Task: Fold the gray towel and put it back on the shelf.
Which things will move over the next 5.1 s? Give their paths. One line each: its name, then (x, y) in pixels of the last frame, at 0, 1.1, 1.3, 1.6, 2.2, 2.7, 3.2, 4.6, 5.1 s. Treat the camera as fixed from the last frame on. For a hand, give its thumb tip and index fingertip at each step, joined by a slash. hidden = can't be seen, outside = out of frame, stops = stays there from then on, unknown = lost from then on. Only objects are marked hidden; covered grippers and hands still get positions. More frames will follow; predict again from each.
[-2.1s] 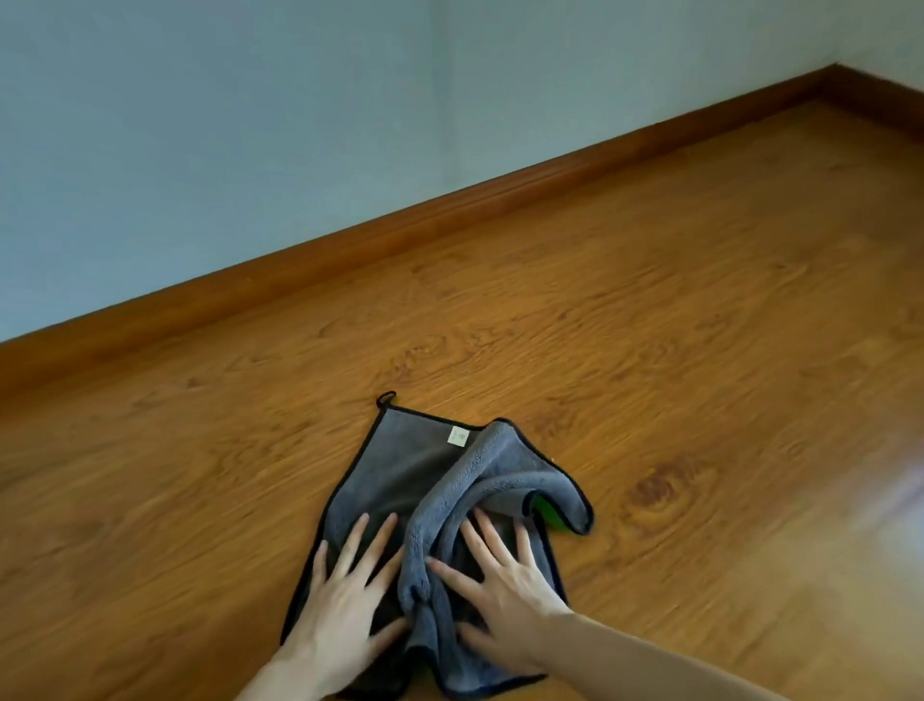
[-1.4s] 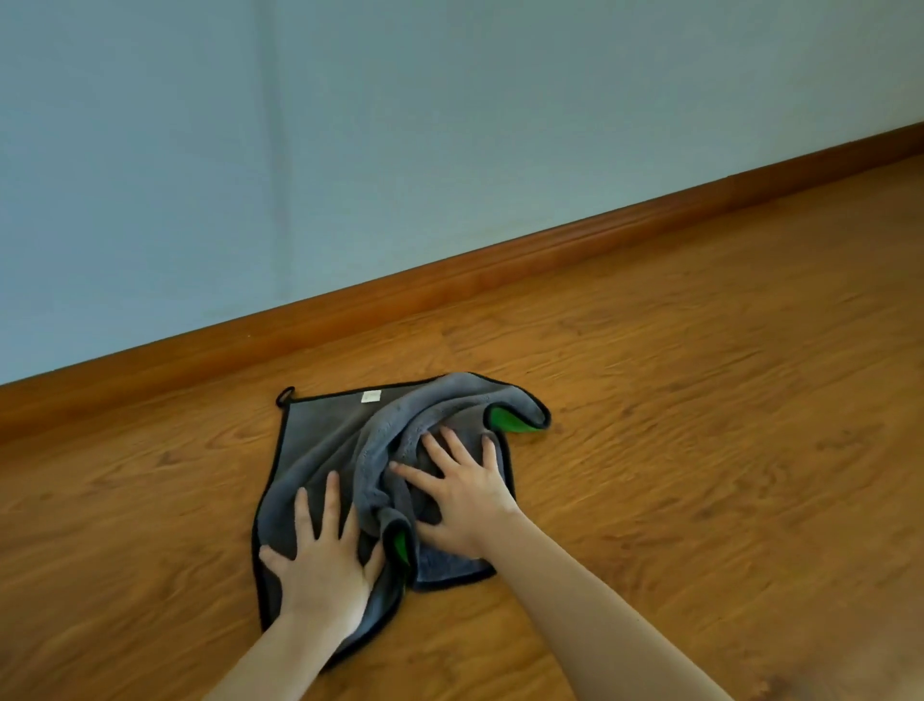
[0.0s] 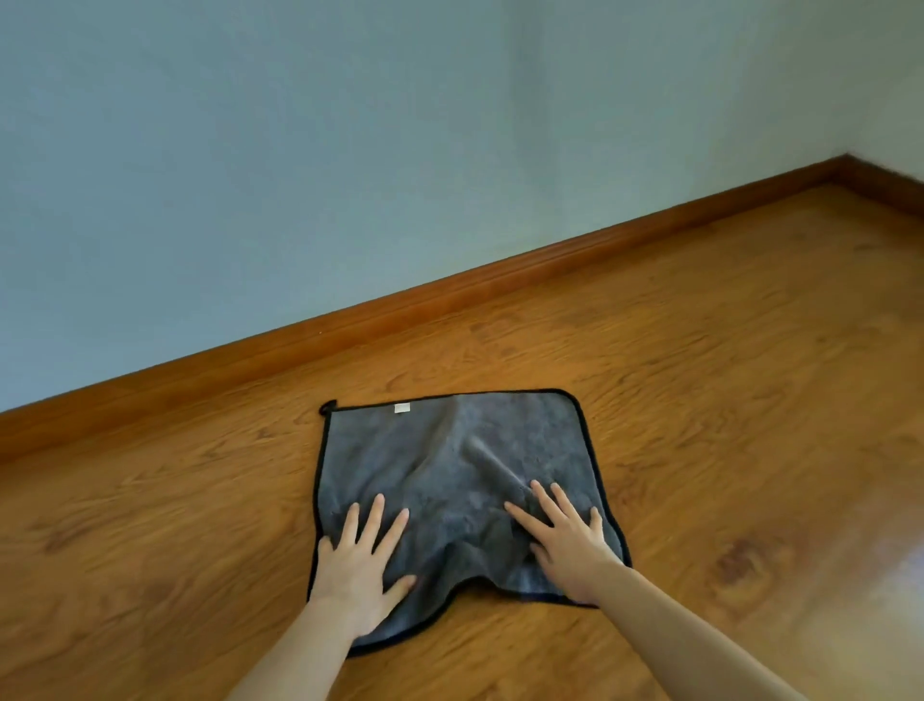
gray and green towel: (459, 499) (448, 554) (454, 544) (468, 520) (549, 399) (573, 335) (591, 330) (698, 553) (705, 527)
left hand: (420, 571)/(406, 505) (367, 642)/(342, 540) (408, 652)/(381, 541) (454, 584)/(393, 501) (546, 449)/(499, 389) (578, 372)/(537, 325) (607, 374)/(572, 330) (660, 603)/(641, 533) unknown
right hand: (528, 540)/(504, 496) (505, 568)/(484, 505) (477, 586)/(463, 542) (507, 530)/(483, 487) (575, 393)/(548, 366) (587, 325)/(571, 303) (598, 325)/(586, 301) (750, 614)/(717, 543) unknown

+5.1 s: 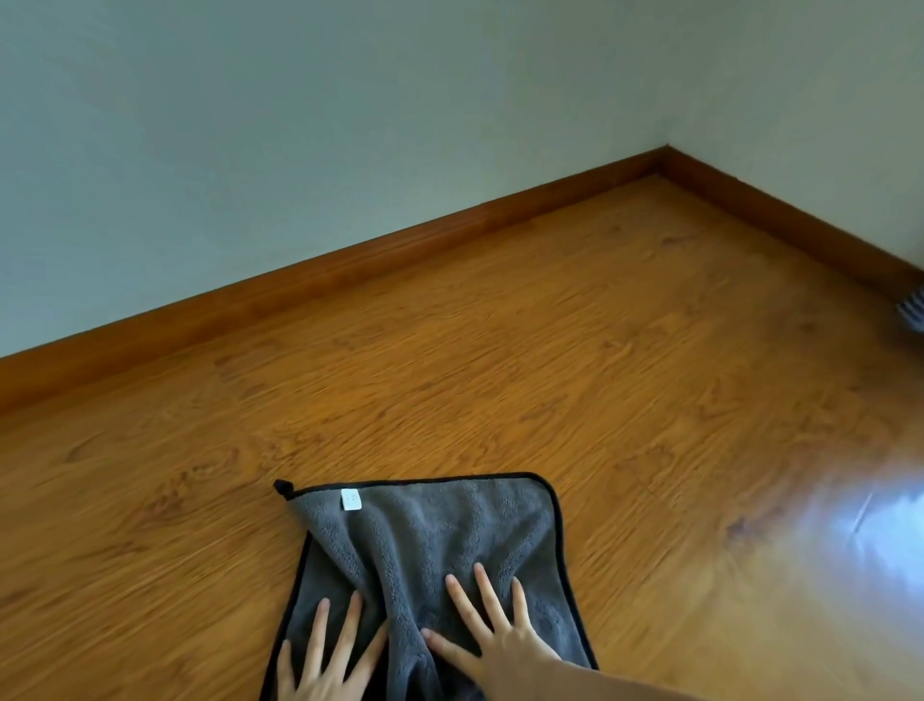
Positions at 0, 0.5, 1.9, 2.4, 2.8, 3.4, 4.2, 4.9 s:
gray and green towel: (439, 583) (453, 552) (549, 557) (702, 462) (728, 393) (721, 345) (646, 304) (571, 296)

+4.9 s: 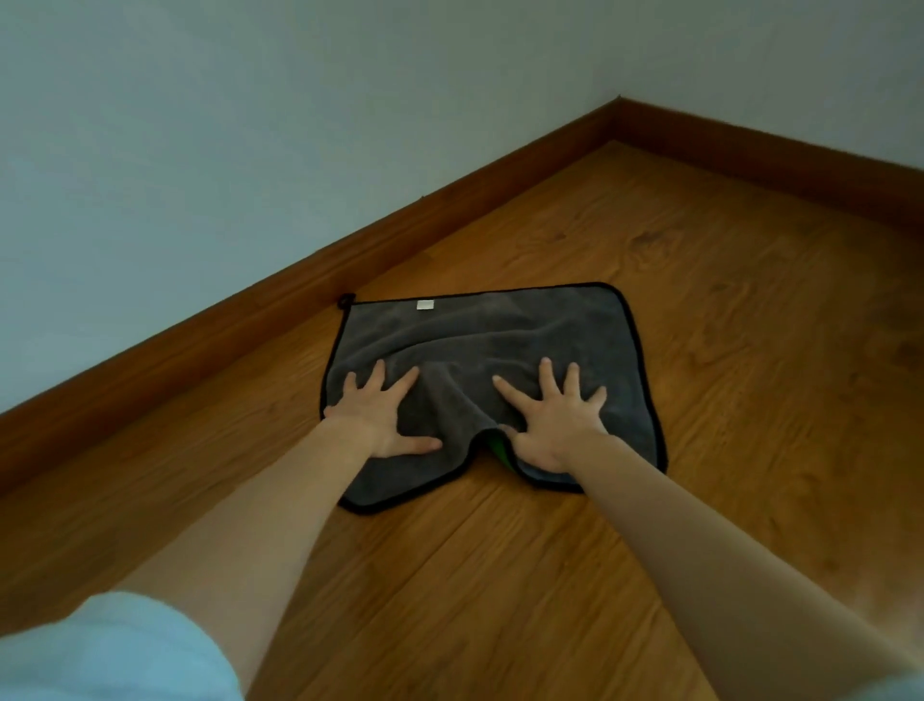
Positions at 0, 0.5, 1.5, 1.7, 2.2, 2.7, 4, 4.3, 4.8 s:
gray and green towel: (484, 380) (340, 642) (333, 466) (334, 443) (339, 558) outside outside outside outside
left hand: (440, 446)/(415, 364) outside/(271, 690) (311, 552)/(296, 445) (315, 512)/(297, 418) outside/(259, 569) outside outside outside outside
right hand: (492, 422)/(496, 370) outside/(362, 632) (331, 530)/(328, 466) (336, 494)/(334, 441) (374, 645)/(376, 554) outside outside outside outside

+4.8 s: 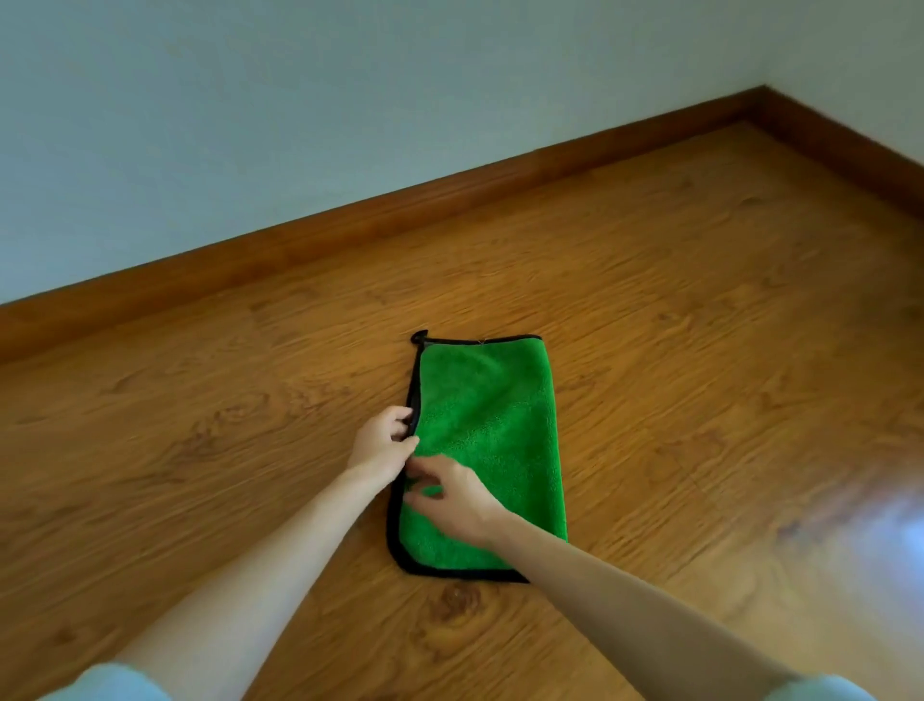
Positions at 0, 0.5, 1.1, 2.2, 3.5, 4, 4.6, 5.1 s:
gray and green towel: (481, 451) (481, 455) (486, 441) (482, 448) outside hidden hidden hidden
left hand: (415, 432)/(410, 407) (428, 426)/(390, 396) (426, 416)/(434, 373) (398, 420)/(380, 393) unknown
right hand: (411, 493)/(403, 472) (552, 443)/(557, 410) (562, 422)/(552, 391) (567, 425)/(575, 407) outside unknown

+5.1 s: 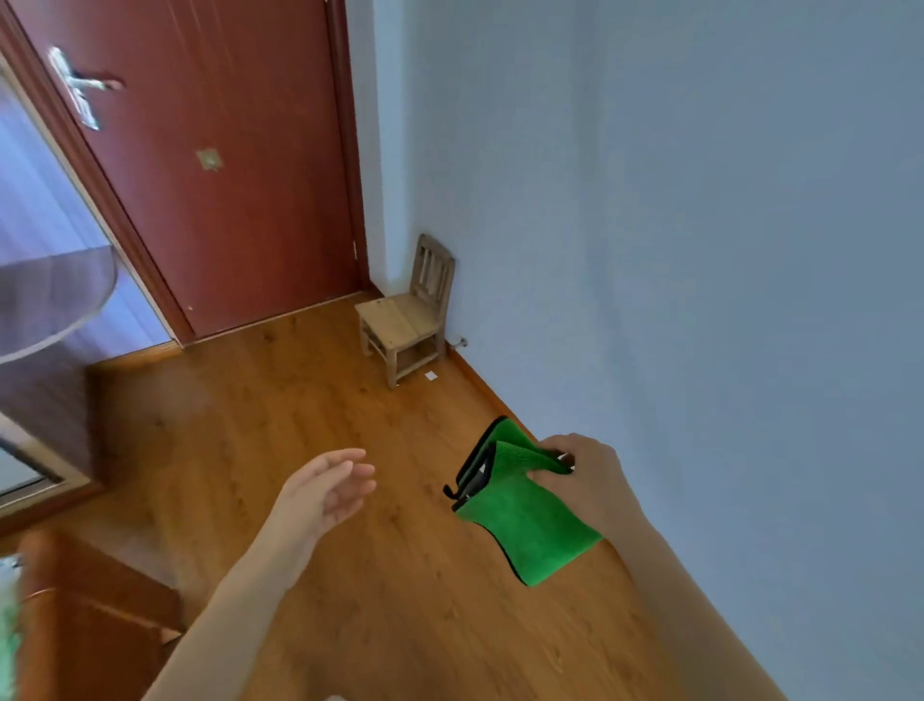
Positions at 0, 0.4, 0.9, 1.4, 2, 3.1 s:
gray and green towel: (520, 503) (345, 378) (245, 280) (179, 237) (94, 229) (9, 246)
left hand: (350, 463)/(367, 456) (125, 362)/(149, 359) (48, 296)/(67, 283) (28, 258)/(50, 250) outside outside
right hand: (530, 468)/(527, 443) (332, 344)/(336, 329) (227, 248)/(225, 240) (159, 204)/(156, 200) (74, 201)/(71, 199) (17, 235)/(10, 229)

